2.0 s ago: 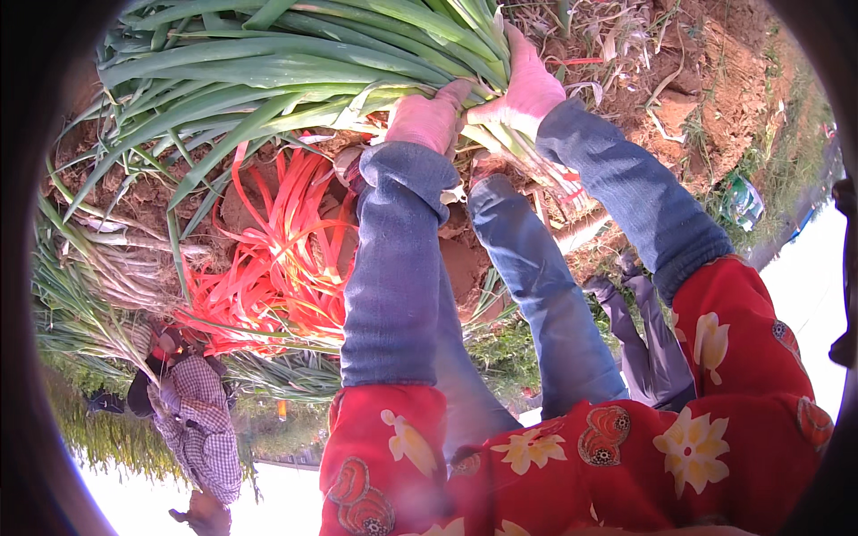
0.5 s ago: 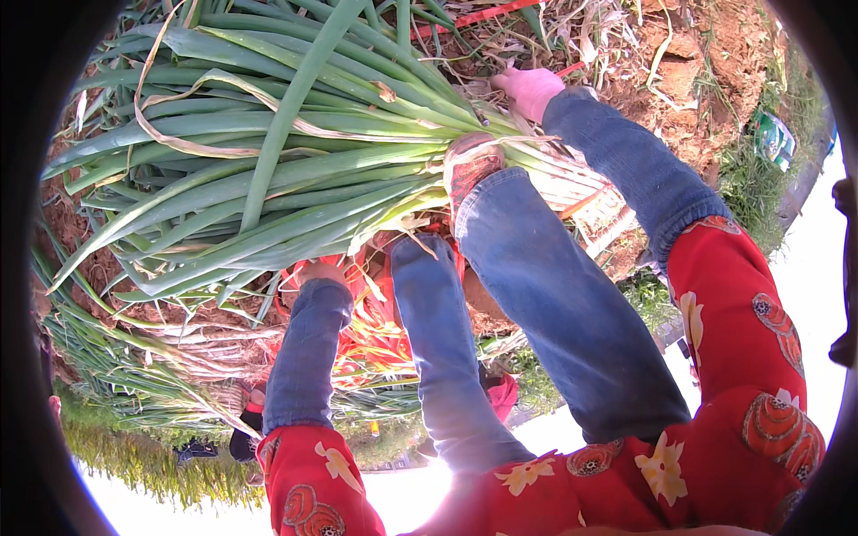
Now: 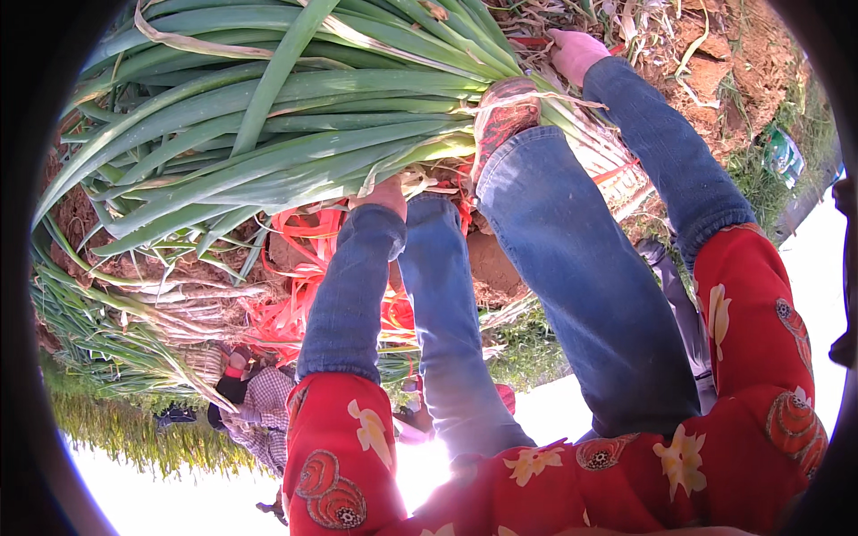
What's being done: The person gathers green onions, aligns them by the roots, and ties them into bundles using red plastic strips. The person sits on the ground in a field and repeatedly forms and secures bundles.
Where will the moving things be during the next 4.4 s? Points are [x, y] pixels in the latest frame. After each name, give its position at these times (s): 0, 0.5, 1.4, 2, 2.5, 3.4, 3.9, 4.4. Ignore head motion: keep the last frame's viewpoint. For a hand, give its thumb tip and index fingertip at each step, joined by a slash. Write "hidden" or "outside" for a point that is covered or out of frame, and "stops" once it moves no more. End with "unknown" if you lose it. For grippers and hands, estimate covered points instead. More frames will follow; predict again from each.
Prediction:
red plastic strip: [532, 42] hidden hidden [487, 30] outside [485, 50] [484, 73] [490, 27]
left hand: [395, 194]/[391, 181] [372, 196]/[372, 189] [375, 174]/[371, 168] [356, 267]/[365, 258] [394, 225]/[402, 223] [425, 217]/[432, 215] [330, 350]/[337, 307] [428, 69]/[450, 75]
right hand: [550, 50]/[550, 39] [559, 43]/[555, 52] outside [528, 2]/[525, 24] outside [438, 153]/[457, 140] [431, 155]/[460, 155] [422, 205]/[444, 187]

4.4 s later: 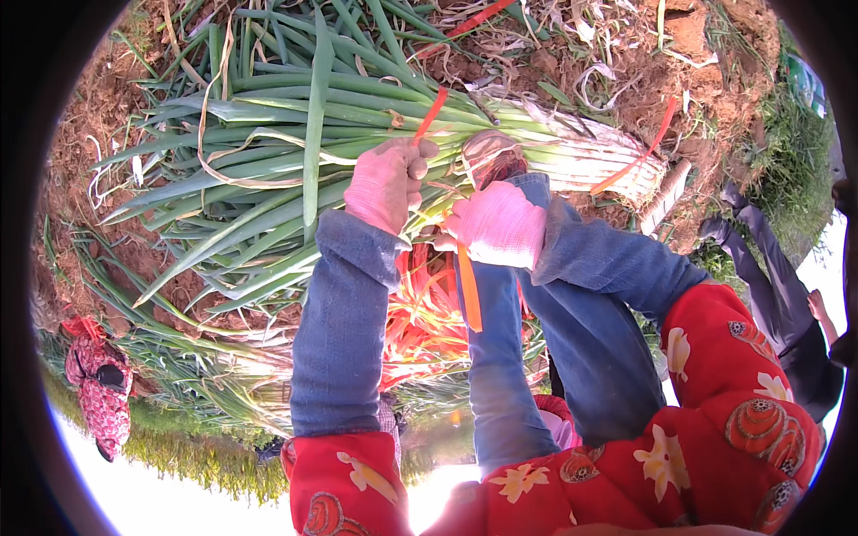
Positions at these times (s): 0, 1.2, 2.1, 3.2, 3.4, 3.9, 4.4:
red plastic strip: [432, 118] [429, 104] [447, 132] [454, 95] [463, 120] [454, 122] [446, 117]
left hand: [413, 156]/[433, 152] [443, 160]/[459, 166] [430, 173]/[425, 171] [412, 120]/[440, 123] [411, 133]/[434, 138] [391, 142]/[420, 148] [559, 128]/[553, 127]
right hand: [449, 249]/[464, 230] [452, 147]/[439, 129] [476, 107]/[487, 101] [455, 58]/[466, 49] [457, 66]/[462, 53] [459, 39]/[471, 53] [411, 192]/[413, 182]

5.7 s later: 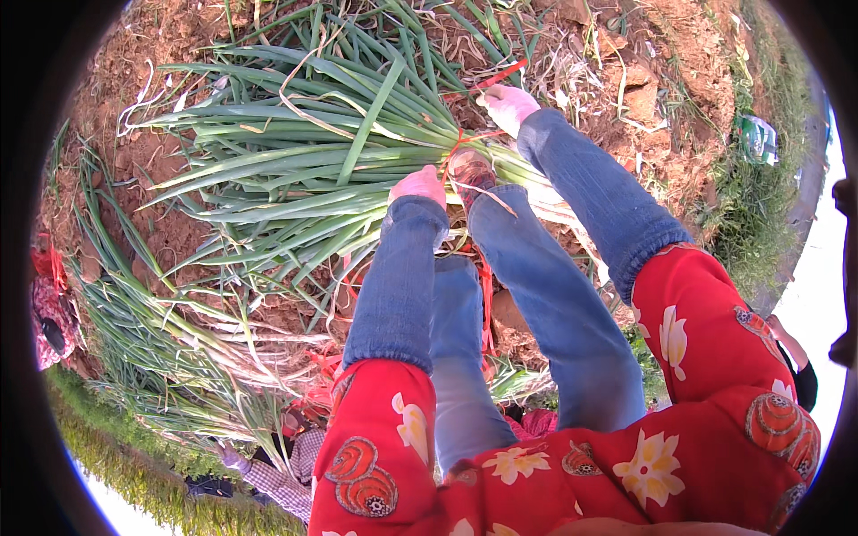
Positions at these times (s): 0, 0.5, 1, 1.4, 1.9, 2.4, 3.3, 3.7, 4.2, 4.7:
red plastic strip: [459, 142] [454, 150] [465, 143] [461, 145] [461, 141] [457, 113] [459, 124] [464, 139] [468, 140] [452, 145]
left hand: [432, 180]/[429, 179] [437, 190]/[434, 182] [437, 204]/[431, 196] [481, 164]/[475, 159] [495, 170]/[487, 170] [452, 120]/[453, 126] [463, 109]/[463, 103] [459, 113]/[456, 110] [459, 118]/[466, 114] [408, 104]/[404, 102]
right hand: [477, 100]/[481, 100] [466, 113]/[459, 115] [480, 107]/[472, 116] [463, 114]/[460, 132] [479, 125]/[472, 146] [494, 88]/[493, 88] [464, 118]/[459, 120] [462, 126]/[456, 131] [465, 121]/[464, 114] [475, 170]/[481, 178]

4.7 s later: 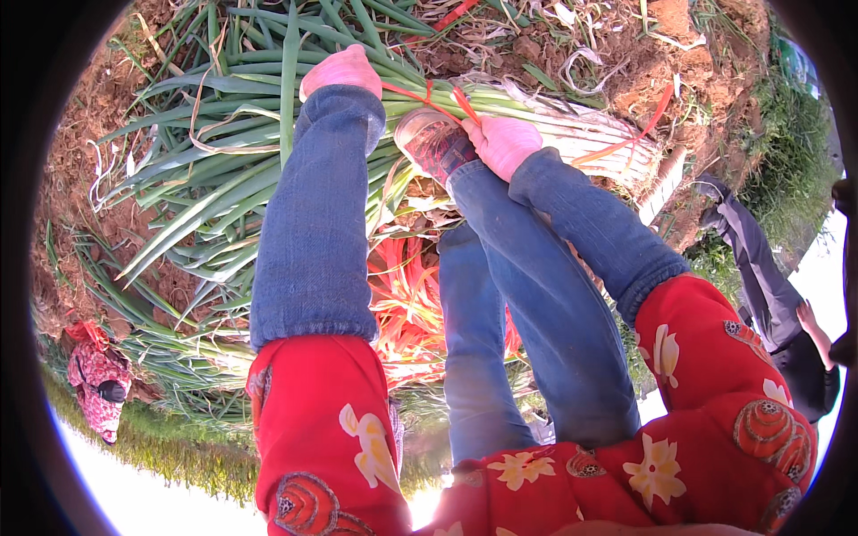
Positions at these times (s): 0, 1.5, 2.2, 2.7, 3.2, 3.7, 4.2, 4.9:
bundle of green onions: [382, 121] [350, 134] [411, 79] [412, 73] [417, 116] [411, 131] [406, 137] [394, 104]
red plastic strip: [429, 100] [553, 105] stops
left hand: [352, 72]/[350, 69] [426, 154]/[424, 150] [320, 155]/[306, 148] [119, 258]/[102, 245] [478, 45]/[461, 39] outside [281, 56]/[260, 65] [408, 265]/[421, 259]
right hand: [463, 129]/[476, 134] [549, 105]/[549, 100] [619, 87]/[617, 89] [609, 89]/[612, 90] [602, 125]/[613, 133] [597, 145]/[606, 154] [594, 125]/[603, 128] [430, 28]/[427, 24]

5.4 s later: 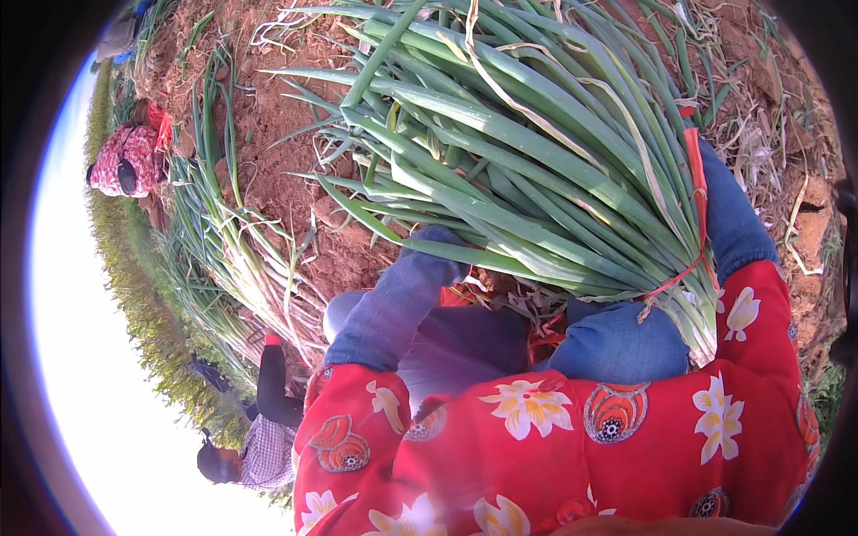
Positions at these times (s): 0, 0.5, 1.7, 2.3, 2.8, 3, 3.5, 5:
red plastic strip: [686, 111] [686, 111] [686, 111] [685, 93] [671, 75] [668, 76] [661, 79] [549, 180]
left hand: [502, 263]/[496, 264] [491, 264]/[486, 263] [469, 262]/[468, 259] [550, 298]/[550, 289] [569, 306]/[569, 297] [572, 309]/[573, 299] [527, 255]/[527, 240] [542, 104]/[545, 87]
right hand: [652, 135]/[649, 130] [646, 129]/[645, 124] [669, 67]/[674, 64] [643, 127]/[644, 126] [621, 119]/[624, 116] [628, 117]/[630, 111] [636, 101]/[641, 105] [555, 75]/[552, 81]

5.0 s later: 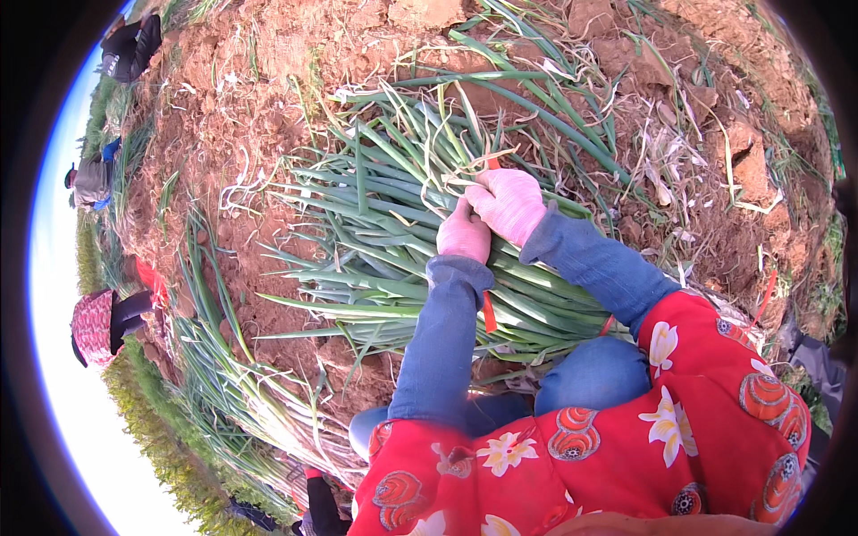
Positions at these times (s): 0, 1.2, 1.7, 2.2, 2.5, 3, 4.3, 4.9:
bundle of green onions: [503, 268] [497, 287] stops
red plastic strip: [488, 288] [476, 245] [470, 260] [487, 250] [519, 257] [500, 210] [504, 274] [495, 246]
left hand: [471, 215]/[470, 197] [409, 199]/[402, 200] [476, 235]/[476, 239] [467, 263]/[474, 256] [444, 231]/[465, 231] [441, 237]/[456, 234] [613, 272]/[622, 247] [495, 207]/[510, 201]
right hand: [467, 194]/[469, 196] [462, 267]/[474, 274] [473, 278]/[473, 269] [487, 244]/[491, 242] [512, 241]/[505, 257] [476, 171]/[479, 187] [508, 288]/[510, 277] [502, 294]/[505, 283]

